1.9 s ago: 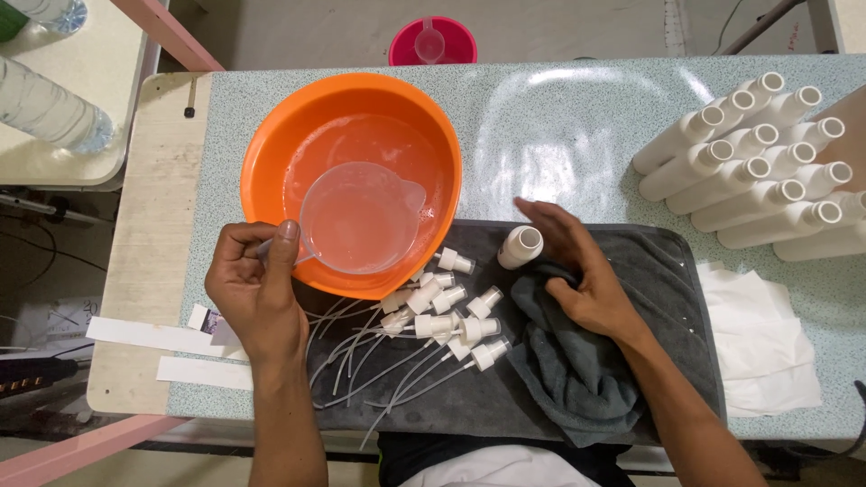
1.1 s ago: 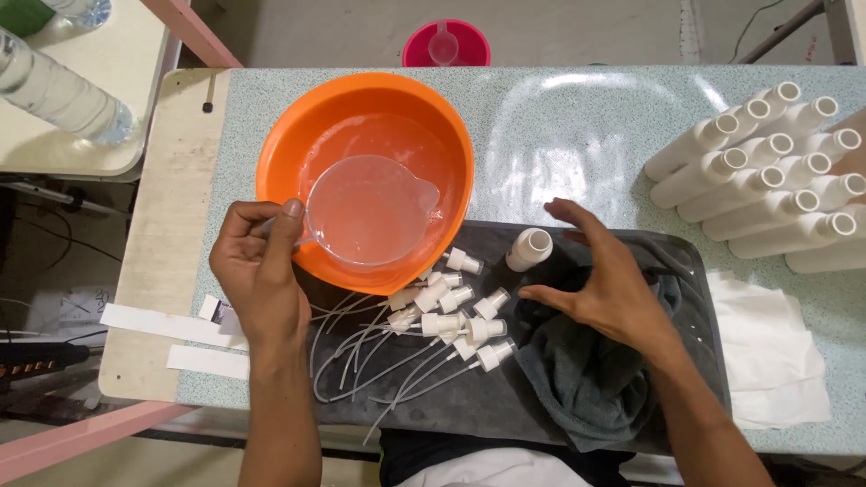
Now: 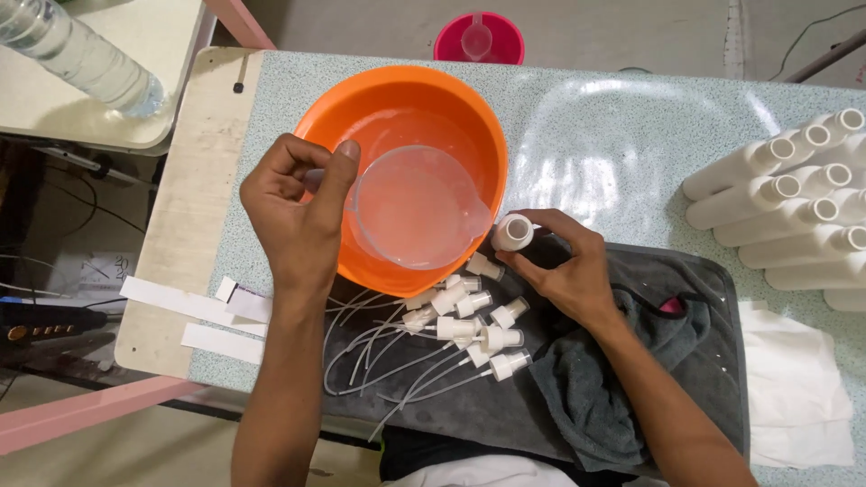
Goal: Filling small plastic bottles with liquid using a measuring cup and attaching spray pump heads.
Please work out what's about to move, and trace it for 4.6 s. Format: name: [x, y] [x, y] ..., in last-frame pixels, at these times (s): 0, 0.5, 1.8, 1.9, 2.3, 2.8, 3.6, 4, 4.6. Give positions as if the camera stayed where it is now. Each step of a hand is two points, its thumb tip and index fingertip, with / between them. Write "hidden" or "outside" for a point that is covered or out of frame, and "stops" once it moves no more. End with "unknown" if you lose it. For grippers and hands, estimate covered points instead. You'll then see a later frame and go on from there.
clear plastic measuring cup: [417, 207] [434, 217] [450, 214] [449, 214] [448, 215] [451, 218] [450, 216] [439, 213] [402, 221]
small white plastic bottle: [511, 234] [505, 242] [508, 241] [506, 242] [505, 243] [505, 244] [507, 244] [508, 240] [520, 280]
left hand: [355, 143]/[343, 173] [381, 142]/[364, 178] [398, 146]/[377, 182] [398, 145]/[377, 183] [398, 148]/[376, 182] [399, 148]/[377, 185] [400, 147]/[381, 184] [383, 145]/[363, 179] [329, 164]/[322, 189]
right hand: [499, 250]/[509, 216] [495, 256]/[508, 220] [496, 258]/[511, 224] [496, 258]/[510, 223] [497, 260]/[511, 222] [495, 261]/[510, 225] [495, 260]/[510, 224] [492, 258]/[508, 221] [517, 292]/[523, 248]

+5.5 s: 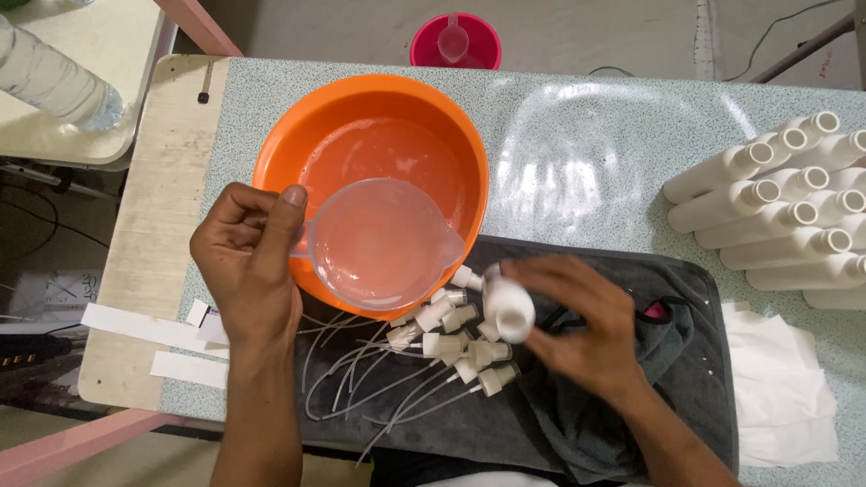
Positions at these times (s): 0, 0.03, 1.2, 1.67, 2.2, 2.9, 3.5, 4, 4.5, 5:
clear plastic measuring cup: [380, 243] [381, 242] [423, 241] [424, 242] [426, 242] [426, 244] [425, 243] [423, 242] [399, 240] [355, 235]
small white plastic bottle: [506, 302] [503, 292] [494, 253] [488, 254] [489, 255] [487, 256] [487, 258] [490, 255] [494, 262] [515, 383]
left hand: [297, 190]/[285, 223] [299, 189]/[287, 222] [365, 167]/[341, 210] [366, 170]/[344, 211] [371, 168]/[347, 211] [372, 171]/[348, 212] [372, 171]/[346, 213] [368, 172]/[343, 210] [322, 174]/[307, 209] [264, 184]/[256, 217]
right hand: [497, 318]/[510, 272] [495, 308]/[507, 263] [482, 271]/[495, 235] [477, 274]/[492, 237] [478, 275]/[491, 241] [478, 276]/[491, 242] [477, 275]/[490, 240] [476, 273]/[491, 238] [477, 281]/[494, 243] [516, 398]/[522, 347]

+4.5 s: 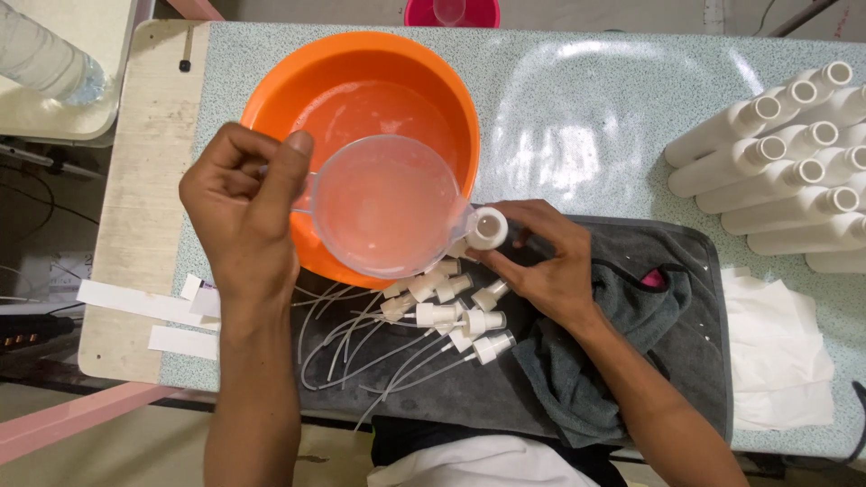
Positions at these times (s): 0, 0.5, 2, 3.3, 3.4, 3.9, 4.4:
clear plastic measuring cup: [386, 206] [342, 202] [356, 205] [375, 186] stops
small white plastic bottle: [486, 229] [502, 346] [507, 265] [494, 215] stops
left hand: [302, 135]/[288, 174] [244, 150]/[238, 185] [267, 148]/[257, 182] [302, 87]/[278, 137] [308, 86]/[281, 138] stops
right hand: [470, 249]/[486, 209] [503, 361]/[510, 310] [496, 281]/[512, 238] [484, 233]/[498, 193] stops

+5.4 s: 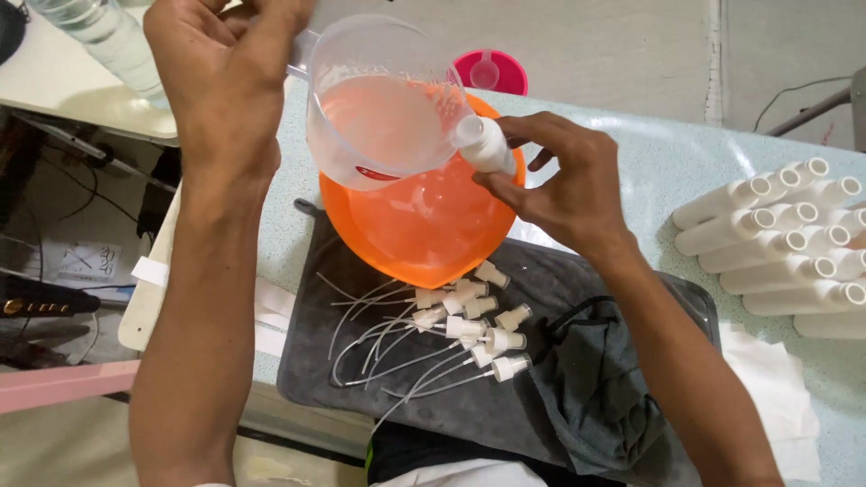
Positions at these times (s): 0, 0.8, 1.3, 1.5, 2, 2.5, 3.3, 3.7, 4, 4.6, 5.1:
clear plastic measuring cup: [383, 103] [359, 112] [359, 107] [364, 105] [366, 103] [366, 97] [380, 95] stops
small white plastic bottle: [486, 146] [480, 157] [481, 156] [480, 156] [482, 158] stops
left hand: outside outside/[281, 40] outside/[272, 35] outside/[267, 40] outside/[261, 34] outside/[258, 34] [304, 110]/[272, 142] [304, 125]/[274, 153] [306, 131]/[279, 158] [308, 135]/[284, 159] [309, 139]/[289, 160]

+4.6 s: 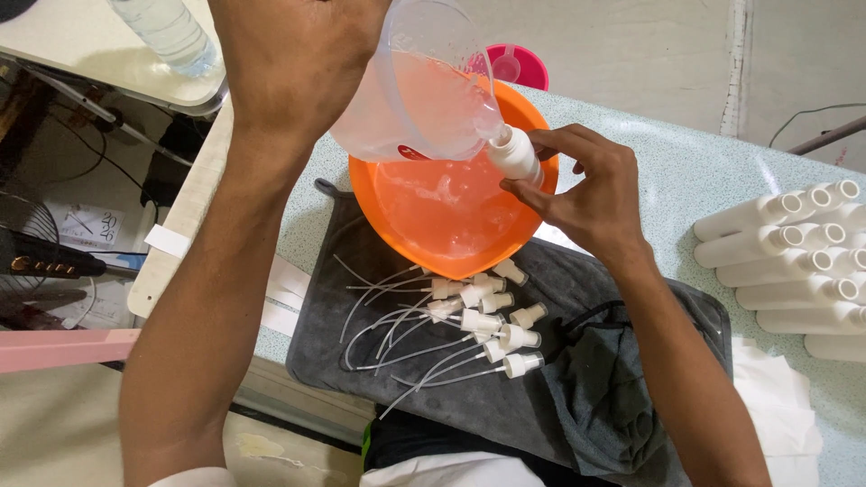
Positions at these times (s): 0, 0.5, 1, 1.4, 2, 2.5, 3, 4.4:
clear plastic measuring cup: [411, 81] [412, 85] [410, 85] [411, 85] [412, 87] [398, 109] [375, 149] [413, 176]
small white plastic bottle: [516, 156] [514, 157] [514, 158] [515, 158] [515, 159] [518, 158] [522, 157] [538, 166]
left hand: [336, 113]/[309, 136] [335, 118]/[313, 138] [342, 114]/[325, 132] [344, 114]/[328, 129] outside/[318, 31] outside/[318, 24] [288, 104]/[282, 135] [379, 201]/[353, 181]
right hand: [508, 179]/[521, 139] [507, 181]/[520, 140] [506, 182]/[521, 142] [507, 183]/[523, 141] [508, 181]/[521, 140] [503, 184]/[527, 146] [505, 180]/[529, 139] [524, 192]/[545, 150]

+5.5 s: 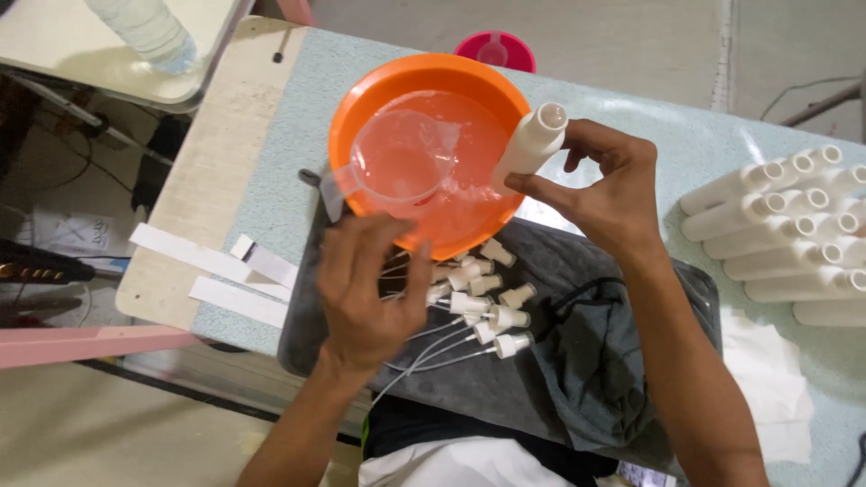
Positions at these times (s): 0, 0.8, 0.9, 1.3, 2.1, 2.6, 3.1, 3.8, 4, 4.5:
small white plastic bottle: [529, 149] [695, 314] [691, 324] [687, 342] hidden hidden [681, 337] [690, 340] [694, 336] [681, 335]
dark grey cloth with pink tag: [595, 368] [595, 368] [602, 368] [614, 373] [629, 378] [629, 378] [619, 380] [625, 382] [621, 379] [616, 378]
left hand: [431, 242]/[420, 226] [603, 307]/[588, 278] [597, 307]/[581, 292] [633, 308]/[624, 312] [728, 363]/[744, 333] [689, 321]/[716, 335] [659, 314]/[691, 315] [694, 330]/[720, 315] [709, 358]/[708, 310] [681, 354]/[678, 305]
right hand: [513, 176]/[535, 132] [666, 327]/[711, 304] [662, 338]/[708, 312] [663, 353]/[699, 330] [667, 348]/[681, 336] [660, 353]/[679, 337] [666, 346]/[689, 329] [656, 347]/[683, 332] [672, 355]/[684, 335] [665, 349]/[685, 331]

